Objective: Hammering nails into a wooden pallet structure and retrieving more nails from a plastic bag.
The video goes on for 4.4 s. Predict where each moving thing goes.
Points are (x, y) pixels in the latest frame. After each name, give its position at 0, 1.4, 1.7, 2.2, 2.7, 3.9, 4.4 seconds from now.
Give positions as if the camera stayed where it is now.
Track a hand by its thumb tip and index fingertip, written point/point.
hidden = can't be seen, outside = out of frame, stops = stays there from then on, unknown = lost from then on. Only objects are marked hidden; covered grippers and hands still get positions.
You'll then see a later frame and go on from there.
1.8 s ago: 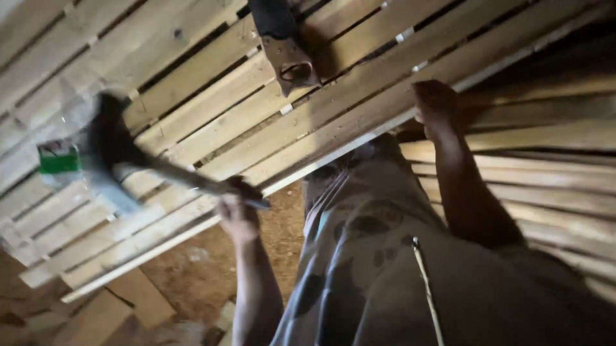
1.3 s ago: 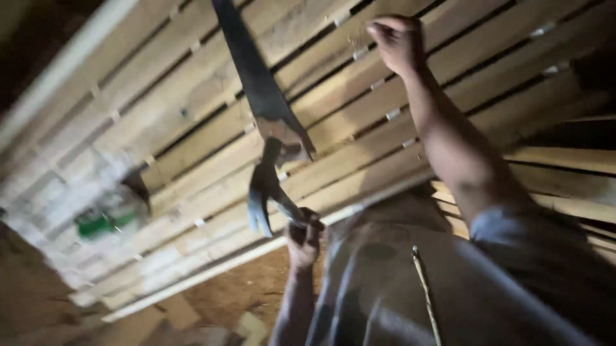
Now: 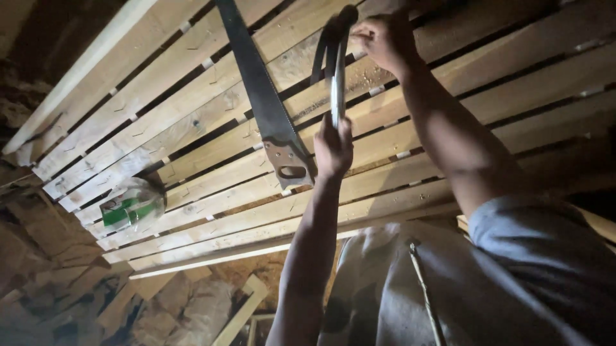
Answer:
claw hammer with metal handle: (337, 82) (328, 155) (325, 158) (319, 161) (349, 170) (339, 141) (351, 117)
left hand: (346, 121)/(344, 130) (353, 178)/(354, 183) (241, 143)/(244, 156) (352, 188)/(344, 192) (363, 197)/(357, 203) (352, 166)/(348, 173) (353, 135)/(351, 149)
right hand: (355, 43)/(352, 37) (381, 153)/(374, 156) (384, 163)/(390, 173) (363, 180)/(357, 191) (375, 196)/(375, 203) (367, 73)/(370, 74) (368, 77)/(370, 81)

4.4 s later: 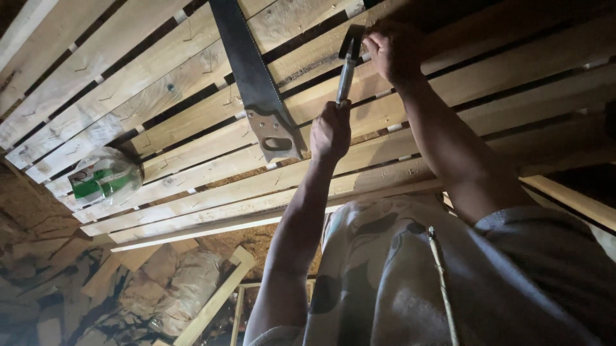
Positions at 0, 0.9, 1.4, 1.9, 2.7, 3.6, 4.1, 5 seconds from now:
claw hammer with metal handle: (345, 82) (339, 109) (329, 133) (347, 130) (363, 123) (365, 156) (354, 150) (377, 172)
left hand: (347, 103)/(344, 118) (355, 135)/(349, 141) (347, 157)/(342, 159) (355, 158)/(347, 164) (364, 143)/(356, 154) (382, 177)/(383, 182) (363, 175)/(355, 182) (370, 192)/(361, 187)
right hand: (365, 37)/(367, 41) (396, 84)/(393, 92) (394, 86)/(398, 86) (380, 80)/(378, 79) (400, 78)/(395, 80) (386, 169)/(392, 174) (401, 121)/(401, 121) (396, 120)/(393, 114)

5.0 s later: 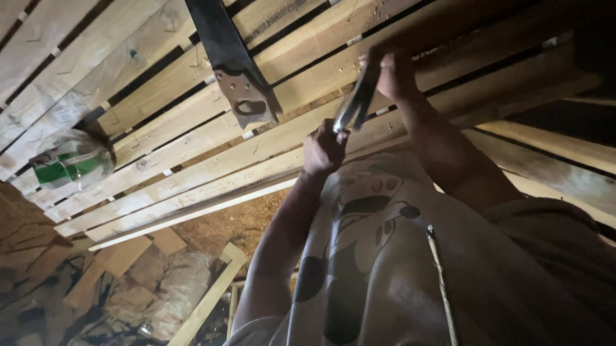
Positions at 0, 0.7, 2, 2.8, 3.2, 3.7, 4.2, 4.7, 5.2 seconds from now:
claw hammer with metal handle: (350, 108) (357, 125) (371, 122) (364, 140) (364, 141) (334, 155) (251, 270) (251, 316) (202, 301)
left hand: (344, 128)/(336, 129) (360, 133)/(351, 128) (371, 139)/(364, 147) (352, 158)/(346, 162) (353, 158)/(347, 158) (332, 169)/(328, 170) (264, 268)/(272, 268) (261, 311)/(270, 308) (217, 298)/(228, 297)
right hand: (369, 63)/(366, 57) (359, 95)/(346, 97) (383, 150)/(382, 140) (380, 101)/(378, 100) (382, 101)/(380, 101) (399, 91)/(408, 75) (315, 159)/(324, 158) (260, 234)/(272, 234) (210, 226)/(220, 227)

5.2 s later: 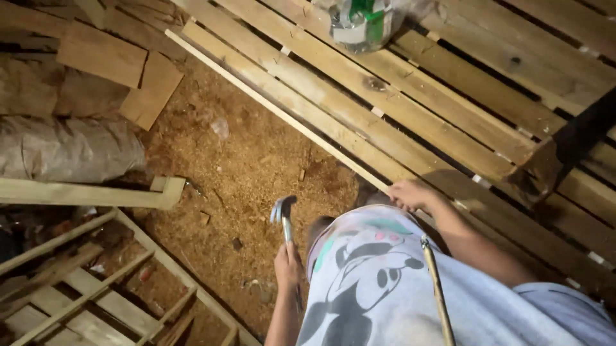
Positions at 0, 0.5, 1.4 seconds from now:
claw hammer with metal handle: (288, 234) (277, 136) (230, 18)
clear and green plastic bag of nails: (361, 19) (361, 19) (356, 4)
left hand: (290, 247)/(297, 258) (277, 149)/(277, 164) (213, 5)/outside
right hand: (388, 195)/(393, 206) (427, 96)/(422, 106) outside

